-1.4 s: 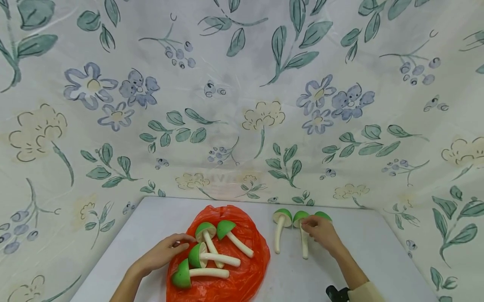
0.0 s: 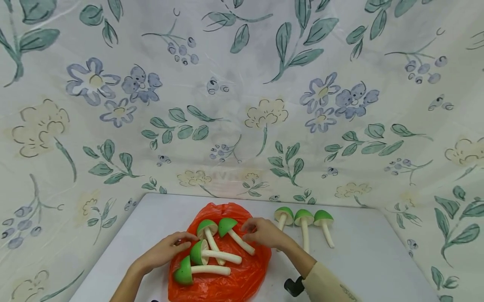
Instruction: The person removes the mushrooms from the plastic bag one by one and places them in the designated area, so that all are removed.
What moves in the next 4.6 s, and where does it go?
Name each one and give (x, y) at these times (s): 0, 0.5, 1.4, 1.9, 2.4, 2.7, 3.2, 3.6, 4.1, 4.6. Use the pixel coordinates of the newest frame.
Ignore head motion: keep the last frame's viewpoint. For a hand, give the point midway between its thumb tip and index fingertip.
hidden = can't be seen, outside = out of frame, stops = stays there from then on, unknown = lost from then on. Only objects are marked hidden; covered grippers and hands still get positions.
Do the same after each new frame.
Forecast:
green-capped toy mushroom: (234, 235) (234, 235) (234, 235) (233, 236) (232, 230) (232, 228) (235, 228) (239, 225) (261, 222) (306, 203)
right hand: (231, 233) (231, 240) (232, 246) (231, 248) (229, 243) (229, 242) (232, 242) (235, 238) (255, 233) (295, 214)

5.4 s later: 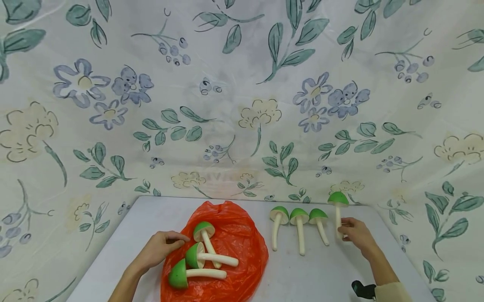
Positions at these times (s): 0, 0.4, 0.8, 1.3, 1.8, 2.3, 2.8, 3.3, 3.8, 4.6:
green-capped toy mushroom: (338, 211) (339, 219) (337, 220) (338, 224) stops
right hand: (325, 223) (330, 230) (329, 232) (330, 236) (329, 235) (329, 234) (328, 226) (309, 216) (267, 214) (215, 244)

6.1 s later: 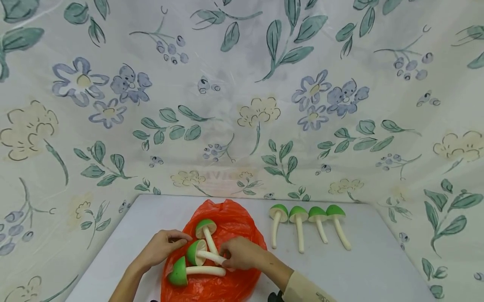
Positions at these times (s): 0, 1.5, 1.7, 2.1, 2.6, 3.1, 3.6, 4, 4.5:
green-capped toy mushroom: (206, 254) (247, 230) (262, 230) (277, 233) (290, 240) (288, 247) stops
right hand: (210, 261) (247, 242) (259, 243) (272, 246) (281, 251) (281, 261) (282, 255) (261, 245) (220, 252)

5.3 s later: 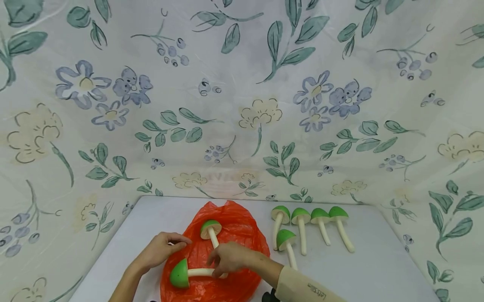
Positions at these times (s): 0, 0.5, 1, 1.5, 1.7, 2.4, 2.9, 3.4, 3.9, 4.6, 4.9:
green-capped toy mushroom: (192, 273) (193, 278) (200, 267) (207, 256) (214, 246) (266, 224) (303, 226) (316, 242) stops
right hand: (199, 269) (200, 277) (206, 269) (212, 261) (218, 254) (260, 234) (296, 235) (310, 253) (313, 254) (290, 230) (258, 225)

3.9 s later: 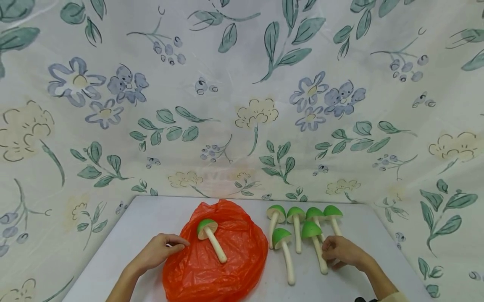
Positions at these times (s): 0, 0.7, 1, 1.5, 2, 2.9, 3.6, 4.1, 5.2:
green-capped toy mushroom: (211, 237) (211, 237) (211, 237) (211, 237) (211, 237) (212, 237) (230, 229) (275, 217) (339, 243)
right hand: (309, 252) (286, 229) (255, 224) (223, 229) (204, 234) (206, 243) (226, 235) (270, 225) (333, 253)

